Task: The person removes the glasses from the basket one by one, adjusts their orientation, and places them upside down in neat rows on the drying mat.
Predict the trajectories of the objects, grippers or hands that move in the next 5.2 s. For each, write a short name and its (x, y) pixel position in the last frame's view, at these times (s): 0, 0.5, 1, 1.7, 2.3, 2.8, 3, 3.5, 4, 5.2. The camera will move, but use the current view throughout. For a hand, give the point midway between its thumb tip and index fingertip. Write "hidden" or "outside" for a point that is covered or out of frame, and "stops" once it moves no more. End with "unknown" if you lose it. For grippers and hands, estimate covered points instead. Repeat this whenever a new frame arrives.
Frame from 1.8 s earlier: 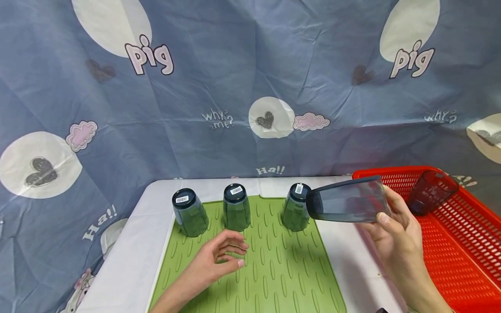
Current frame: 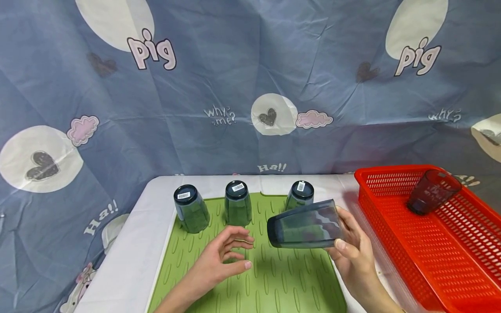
smoky blue drinking glass: (307, 226) (293, 238) (287, 242) (283, 245) (283, 245) (282, 245) (281, 244) (282, 245) (279, 244) (277, 240)
left hand: (246, 246) (250, 247) (254, 247) (258, 247) (257, 248) (254, 247) (253, 246) (253, 247) (251, 246) (248, 244)
right hand: (328, 223) (314, 233) (310, 237) (306, 239) (305, 238) (303, 238) (303, 240) (303, 241) (302, 239) (316, 226)

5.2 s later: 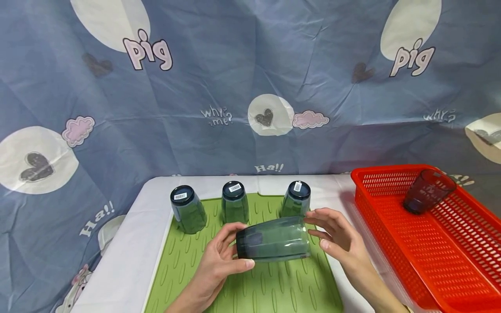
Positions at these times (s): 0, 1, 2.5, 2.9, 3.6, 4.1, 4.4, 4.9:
smoky blue drinking glass: (273, 240) (263, 238) (258, 238) (257, 238) (248, 237) (240, 235) (238, 235) (231, 236)
left hand: (244, 244) (235, 238) (228, 236) (228, 237) (220, 234) (213, 231) (211, 230) (206, 224)
right hand: (313, 226) (321, 217) stops

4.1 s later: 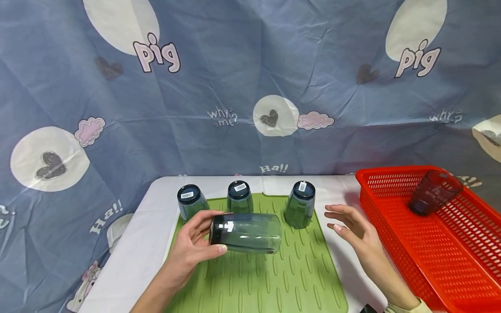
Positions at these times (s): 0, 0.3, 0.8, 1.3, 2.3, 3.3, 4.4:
smoky blue drinking glass: (246, 233) (243, 233) (237, 234) (234, 237) (232, 243) (217, 238) (194, 234)
left hand: (219, 230) (217, 228) (213, 222) (210, 221) (213, 224) (205, 224) (185, 217)

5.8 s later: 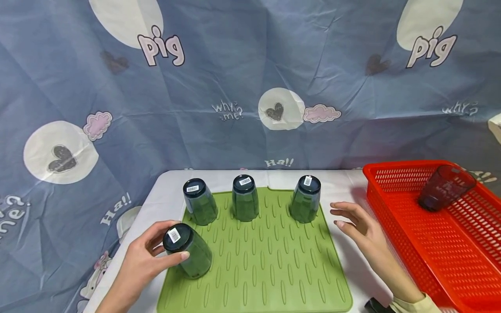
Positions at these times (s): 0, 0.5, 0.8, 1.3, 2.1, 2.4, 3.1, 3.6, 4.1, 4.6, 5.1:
left hand: (179, 235) (182, 239) (182, 241) (181, 242) (178, 238) (177, 232) (197, 224) (233, 234) (257, 243) (265, 248) (266, 248)
right hand: (331, 214) (331, 214) (330, 215) (330, 215) (330, 215) (329, 216) (329, 215) (329, 215) (328, 217) (328, 218) (323, 225)

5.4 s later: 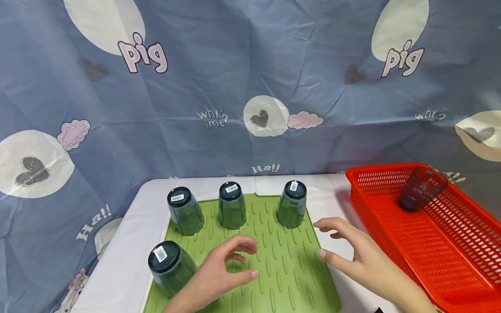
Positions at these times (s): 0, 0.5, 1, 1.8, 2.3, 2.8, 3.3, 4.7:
left hand: (254, 257) (256, 260) (257, 263) (257, 263) (257, 263) (259, 268) (261, 275) (258, 274)
right hand: (313, 240) (336, 242) (361, 224) (395, 189) (417, 177) (429, 167) (425, 169) (421, 177)

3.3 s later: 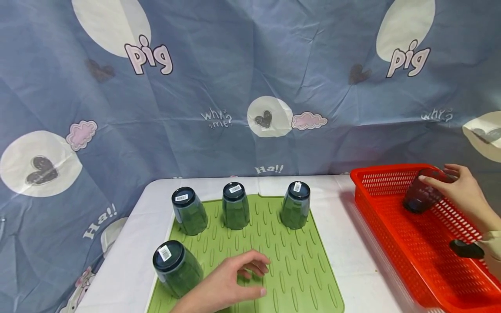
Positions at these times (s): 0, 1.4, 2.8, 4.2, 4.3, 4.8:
smoky blue drinking glass: (427, 191) (424, 190) (429, 182) (420, 186) (417, 186) (411, 187)
left hand: (264, 275) (261, 275) (259, 266) stops

